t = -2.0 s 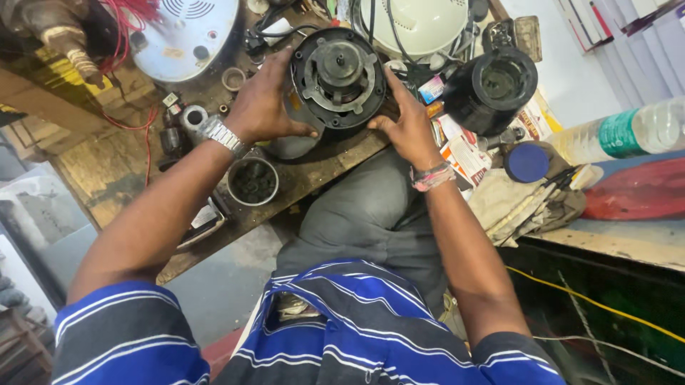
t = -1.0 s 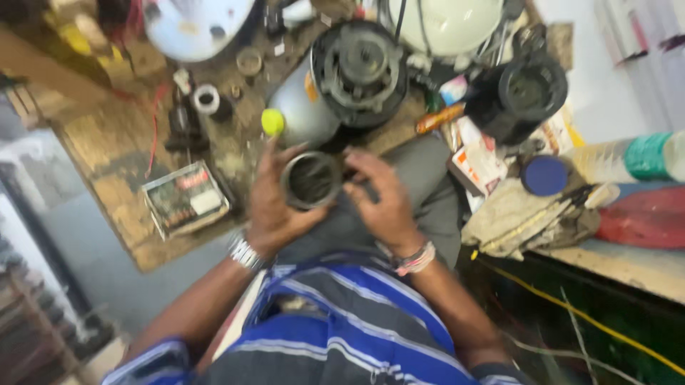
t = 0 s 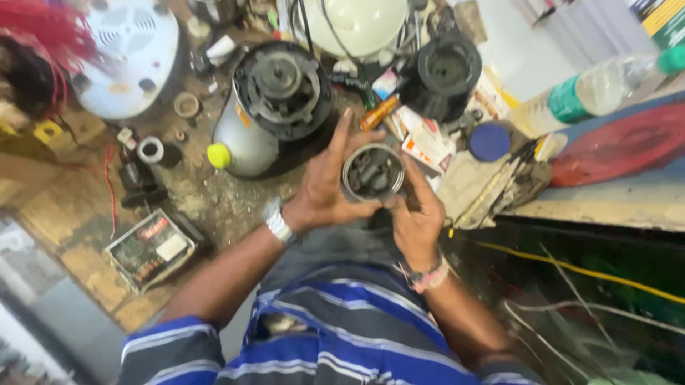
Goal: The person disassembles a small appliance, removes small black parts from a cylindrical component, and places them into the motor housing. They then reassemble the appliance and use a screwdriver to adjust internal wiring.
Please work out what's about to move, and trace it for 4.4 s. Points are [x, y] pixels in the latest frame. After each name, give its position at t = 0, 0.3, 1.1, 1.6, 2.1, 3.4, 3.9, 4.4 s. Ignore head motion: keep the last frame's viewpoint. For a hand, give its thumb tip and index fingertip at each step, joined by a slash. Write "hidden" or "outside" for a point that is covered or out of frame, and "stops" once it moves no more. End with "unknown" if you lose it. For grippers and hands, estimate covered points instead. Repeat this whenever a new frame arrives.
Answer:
clear cylindrical jar of black parts: [374, 173] [366, 166] [352, 161] [360, 163] [357, 167] [374, 160] stops
small black rubber part: hidden hidden hidden hidden hidden hidden [393, 153] [409, 151]
left hand: [376, 197]/[343, 102] [379, 195]/[337, 102] [367, 196]/[334, 117] [366, 191]/[348, 126] [364, 187]/[344, 126] [378, 182]/[371, 123] [377, 180]/[368, 119] [375, 181]/[364, 119]
right hand: [391, 188]/[406, 153] [381, 183]/[394, 150] [342, 188]/[364, 143] [343, 183]/[359, 143] [341, 177]/[358, 141] [381, 172]/[385, 154] [393, 159]/[393, 147] [405, 150]/[407, 146]

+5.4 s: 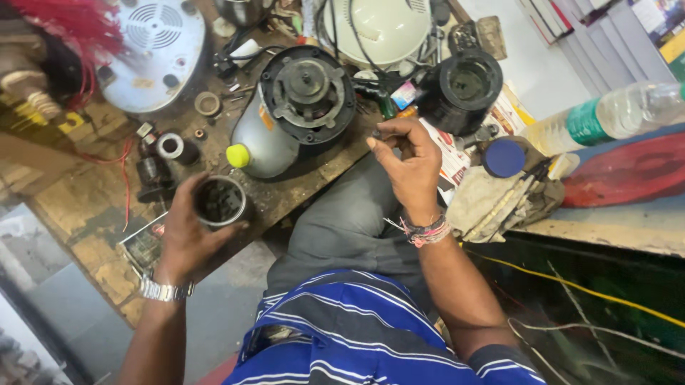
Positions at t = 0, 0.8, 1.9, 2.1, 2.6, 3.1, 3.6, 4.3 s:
small black rubber part: [376, 136] [294, 146] [275, 108] [279, 105] [281, 105] hidden hidden hidden
left hand: [244, 227]/[208, 173] [287, 153]/[287, 141] [274, 117]/[272, 106] [279, 114]/[273, 101] [281, 114]/[259, 98] [272, 110]/[272, 107] [278, 106]/[262, 61] [280, 108]/[272, 58]
right hand: [371, 142]/[382, 125] [294, 153]/[300, 144] [304, 100]/[301, 44] [302, 100]/[301, 41] [301, 100]/[300, 42] [302, 103]/[305, 54] [336, 109]/[348, 39] [339, 122]/[348, 72]

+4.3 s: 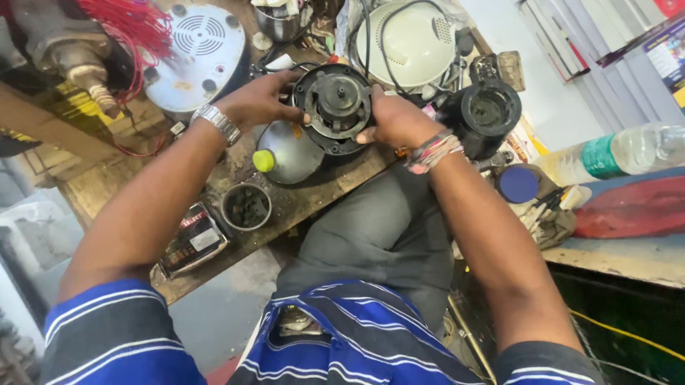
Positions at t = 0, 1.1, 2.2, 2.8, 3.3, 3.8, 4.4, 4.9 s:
black conical motor cover: [483, 118] [481, 119] [347, 89] [344, 91] [344, 93] [343, 99] stops
left hand: [307, 121]/[304, 74] [326, 76]/[324, 70] [319, 78]/[319, 59] [319, 81]/[328, 55] [342, 50]/[343, 30] [345, 34]/[329, 58] [348, 36]/[334, 57] [348, 38]/[334, 63]
right hand: [360, 138]/[373, 92] [476, 122]/[499, 97] [344, 142]/[362, 93] [341, 142]/[364, 93] [379, 67]/[393, 23] [359, 44]/[355, 52] [360, 48]/[355, 54] [361, 53]/[359, 52]

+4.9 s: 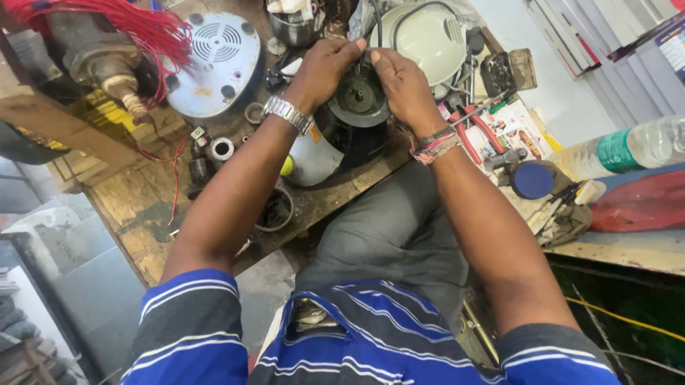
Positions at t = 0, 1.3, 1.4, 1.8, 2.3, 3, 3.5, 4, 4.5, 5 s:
clear cylindrical jar of black parts: [275, 209] [270, 203] [270, 200] [354, 203] [361, 204] [363, 199] [369, 202] [492, 142] [543, 124] [553, 113]
round blue lid: [532, 180] [527, 178] [524, 172] [371, 191] [377, 196] [381, 192] [390, 194] [537, 124] [577, 97] [586, 95]
left hand: [362, 42]/[347, 67] [293, 214]/[246, 186] [293, 211]/[252, 185] [364, 231]/[338, 165] [365, 231]/[358, 151] [366, 226]/[358, 144] [365, 229]/[352, 150] [383, 225]/[355, 171] [332, 213]/[300, 171] [326, 222]/[309, 185]
right hand: [375, 57]/[372, 55] [500, 190]/[525, 163] [500, 185]/[533, 157] [369, 225]/[363, 179] [375, 217]/[381, 176] [377, 205]/[385, 173] [375, 228]/[373, 169] [495, 152]/[531, 111] [544, 113]/[587, 88] [517, 31]/[563, 30]

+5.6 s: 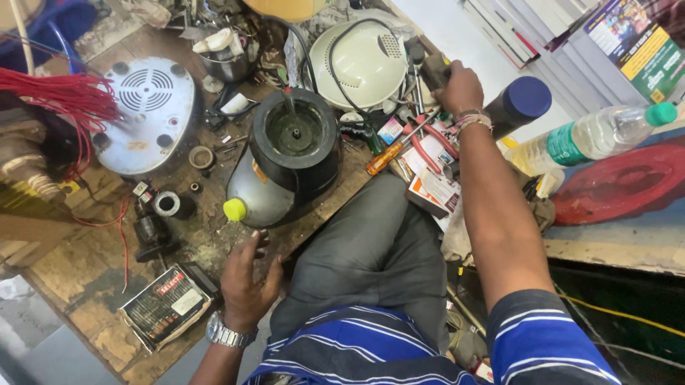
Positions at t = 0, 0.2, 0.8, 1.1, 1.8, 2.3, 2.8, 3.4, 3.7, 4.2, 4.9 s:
silver and black mixer body with yellow knob: [276, 179] [276, 179] [263, 176] [269, 171] [313, 153] [323, 147] [294, 135] [241, 105] [260, 142] [259, 135] [267, 141]
black conical motor cover: [295, 138] [295, 138] [283, 130] [299, 128] [368, 100] [389, 100] [354, 144] hidden hidden hidden hidden
left hand: [276, 258]/[255, 230] [272, 255]/[247, 230] [211, 196]/[233, 196] [209, 194]/[232, 199] [263, 170]/[278, 154] [275, 171]/[290, 144] [285, 160]/[296, 93] [289, 170]/[288, 128] [298, 227]/[307, 171] [318, 227]/[302, 167] [212, 117]/[233, 121]
right hand: [425, 90]/[444, 65] [425, 83]/[437, 61] [269, 155]/[250, 83] [302, 141]/[281, 68] [379, 118]/[368, 27] [412, 124]/[386, 50] [347, 176]/[363, 94] [272, 159]/[298, 87] [296, 156]/[297, 134] [303, 166]/[305, 158] [303, 79]/[311, 69]

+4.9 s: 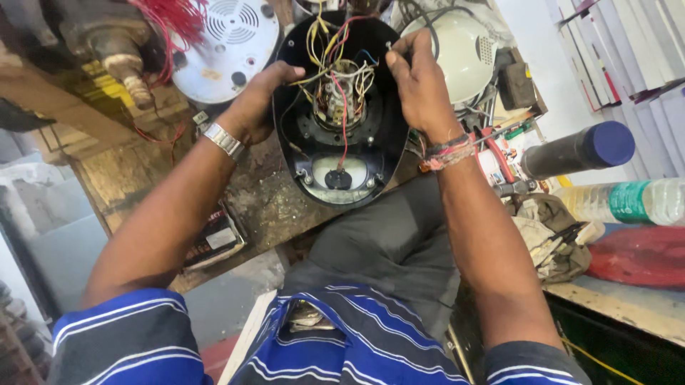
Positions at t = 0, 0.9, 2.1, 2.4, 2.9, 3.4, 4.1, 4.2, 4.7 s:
orange-handled screwdriver: hidden hidden [449, 156] [474, 136] [602, 159] [581, 161] [599, 106] [595, 112] [614, 111]
small metal screw: [389, 46] [387, 50] [344, 92] [322, 80] [364, 97] [363, 103] hidden hidden hidden
left hand: [295, 71]/[311, 80] [299, 53]/[304, 60] [343, 104]/[346, 85] [324, 89]/[323, 80] [356, 107]/[358, 95] [358, 109]/[360, 96] [380, 123]/[406, 72] [381, 123]/[407, 69] [382, 129]/[403, 67]
right hand: [394, 59]/[404, 52] [392, 60]/[403, 53] [442, 155]/[436, 139] [469, 142]/[478, 126] [586, 154]/outside [584, 139]/outside [561, 88]/outside [554, 93]/outside [542, 101]/outside

